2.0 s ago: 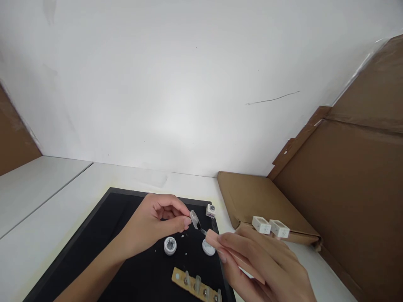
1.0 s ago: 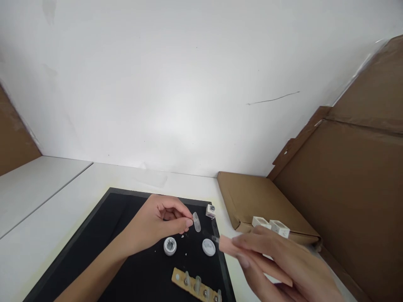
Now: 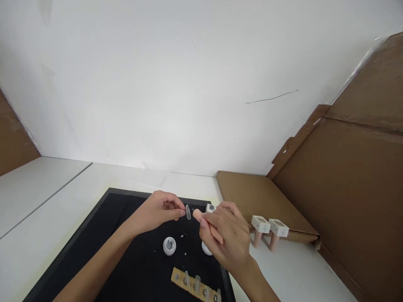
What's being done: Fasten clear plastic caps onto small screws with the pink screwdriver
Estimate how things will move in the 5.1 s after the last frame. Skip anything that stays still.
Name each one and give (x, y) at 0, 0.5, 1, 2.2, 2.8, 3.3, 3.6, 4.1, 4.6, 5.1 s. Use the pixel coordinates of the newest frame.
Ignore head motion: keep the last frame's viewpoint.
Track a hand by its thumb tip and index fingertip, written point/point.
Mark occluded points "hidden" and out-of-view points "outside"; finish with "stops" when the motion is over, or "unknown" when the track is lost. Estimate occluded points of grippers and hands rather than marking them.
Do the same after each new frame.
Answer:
pink-handled applicator brush: (207, 225) (203, 225) (204, 229) (215, 226) (210, 227) (211, 225) (212, 230) (209, 227) (208, 227) (212, 229)
clear plastic nail tip on a metal pin: (188, 212) (188, 210) (188, 209) (190, 223) (194, 229) (193, 230) (192, 224) (195, 230) (191, 214) (190, 212)
left hand: (186, 213)/(185, 215) (186, 213)/(185, 214) (186, 210)/(185, 213) (186, 223)/(187, 226) (187, 230)/(191, 234) (188, 230)/(191, 233) (186, 226)/(189, 230) (188, 230)/(191, 235) (189, 216)/(188, 219) (189, 214)/(188, 217)
right hand: (204, 212)/(202, 224) (202, 215)/(199, 229) (202, 216)/(201, 235) (207, 207)/(213, 231) (202, 210)/(210, 234) (204, 211)/(208, 230) (206, 213)/(212, 235) (202, 212)/(206, 233) stops

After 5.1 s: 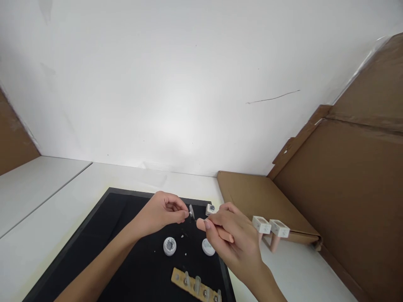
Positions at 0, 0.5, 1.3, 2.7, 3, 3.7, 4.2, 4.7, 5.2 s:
pink-handled applicator brush: (213, 230) (213, 227) (225, 233) (237, 236) (236, 235) (223, 224) (215, 228) (215, 230) (217, 232)
clear plastic nail tip on a metal pin: (191, 212) (192, 210) (191, 206) (188, 208) (187, 209) (185, 203) (191, 208) stops
left hand: (190, 215)/(188, 217) (190, 212)/(189, 214) (191, 207)/(189, 209) (188, 207)/(190, 208) (189, 209)/(187, 208) (192, 209)/(187, 208) (198, 219)/(191, 212) stops
right hand: (209, 215)/(208, 231) (208, 214)/(204, 226) (218, 217)/(217, 232) (230, 225)/(226, 231) (228, 224)/(225, 230) (218, 220)/(216, 220) (210, 226)/(207, 227) (209, 227)/(203, 224) (212, 229)/(208, 228)

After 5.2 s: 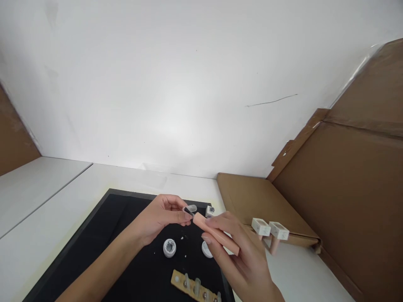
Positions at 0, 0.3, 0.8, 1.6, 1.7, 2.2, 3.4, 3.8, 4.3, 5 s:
pink-handled applicator brush: (213, 232) (211, 230) (217, 233) (213, 230) (213, 230) (217, 234) (230, 237) (220, 233) (226, 236) (233, 243)
right hand: (209, 229)/(205, 228) (206, 230)/(201, 226) (210, 229)/(206, 228) (207, 226)/(203, 227) (208, 227)/(203, 228) (212, 229)/(208, 232) (221, 231)/(218, 231) (215, 227)/(211, 230) (220, 229)/(217, 235) (224, 230)/(222, 237)

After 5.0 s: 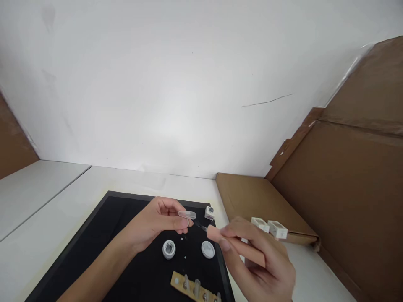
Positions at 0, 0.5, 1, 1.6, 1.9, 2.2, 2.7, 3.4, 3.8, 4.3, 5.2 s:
pink-handled applicator brush: (232, 244) (215, 254) (220, 259) (237, 264) (243, 242) (240, 231) (228, 233) (230, 229) (229, 222) (230, 222) (228, 238)
clear plastic nail tip on a metal pin: (187, 215) (194, 224) (192, 222) (189, 220) (187, 210) (192, 211) (199, 228) (197, 229) (198, 235) (198, 235) (197, 229)
left hand: (193, 223)/(189, 223) (195, 233)/(194, 227) (196, 229)/(192, 228) (193, 225)/(190, 225) (189, 210)/(188, 215) (188, 207)/(188, 212) (197, 217)/(192, 226) (191, 218)/(191, 227) (191, 226)/(193, 234) (192, 224)/(193, 233) (195, 217)/(193, 226)
right hand: (223, 230)/(222, 238) (214, 245)/(203, 248) (214, 247)/(204, 245) (227, 246)/(218, 249) (230, 236)/(226, 236) (230, 229)/(224, 231) (218, 230)/(219, 248) (221, 226)/(220, 241) (220, 221)/(219, 236) (222, 219)/(220, 233) (219, 235)/(218, 248)

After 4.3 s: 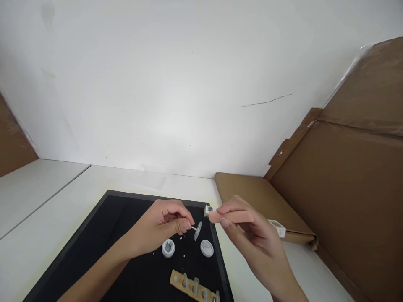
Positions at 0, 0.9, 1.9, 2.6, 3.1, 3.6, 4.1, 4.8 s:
pink-handled applicator brush: (229, 217) (228, 232) (228, 223) (226, 232) (236, 219) (227, 224) (223, 230) (222, 221)
clear plastic nail tip on a metal pin: (198, 231) (197, 225) (196, 227) (195, 222) (193, 224) (191, 221) (190, 218) (191, 216)
left hand: (192, 220)/(193, 229) (195, 213)/(192, 222) (197, 213)/(191, 224) (196, 208)/(191, 220) (193, 210)/(189, 222) (194, 207)/(191, 223) (192, 204)/(190, 218) (192, 205)/(191, 216)
right hand: (222, 214)/(220, 228) (219, 229)/(218, 241) (221, 221)/(217, 234) (219, 232)/(213, 238) (230, 220)/(224, 228) (218, 224)/(214, 230) (217, 230)/(211, 228) (220, 222)/(213, 227)

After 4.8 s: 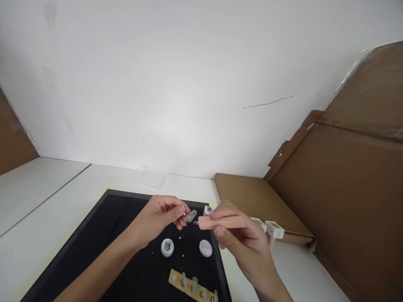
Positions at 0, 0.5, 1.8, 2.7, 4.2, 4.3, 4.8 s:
pink-handled applicator brush: (220, 222) (228, 212) (219, 223) (228, 224) (233, 219) (236, 220) (225, 222)
clear plastic nail tip on a metal pin: (190, 216) (188, 217) (191, 218) (189, 217) (191, 229) (191, 229) (194, 229)
left hand: (191, 205)/(190, 217) (191, 204)/(189, 217) (194, 204)/(191, 217) (192, 206)/(189, 217) (192, 214)/(189, 227) (192, 214)/(189, 226) (190, 215)/(192, 224)
right hand: (218, 223)/(211, 228) (226, 213)/(217, 216) (211, 225)/(206, 224) (217, 224)/(213, 224) (226, 219)/(222, 227) (230, 219)/(226, 227) (219, 221)/(213, 230)

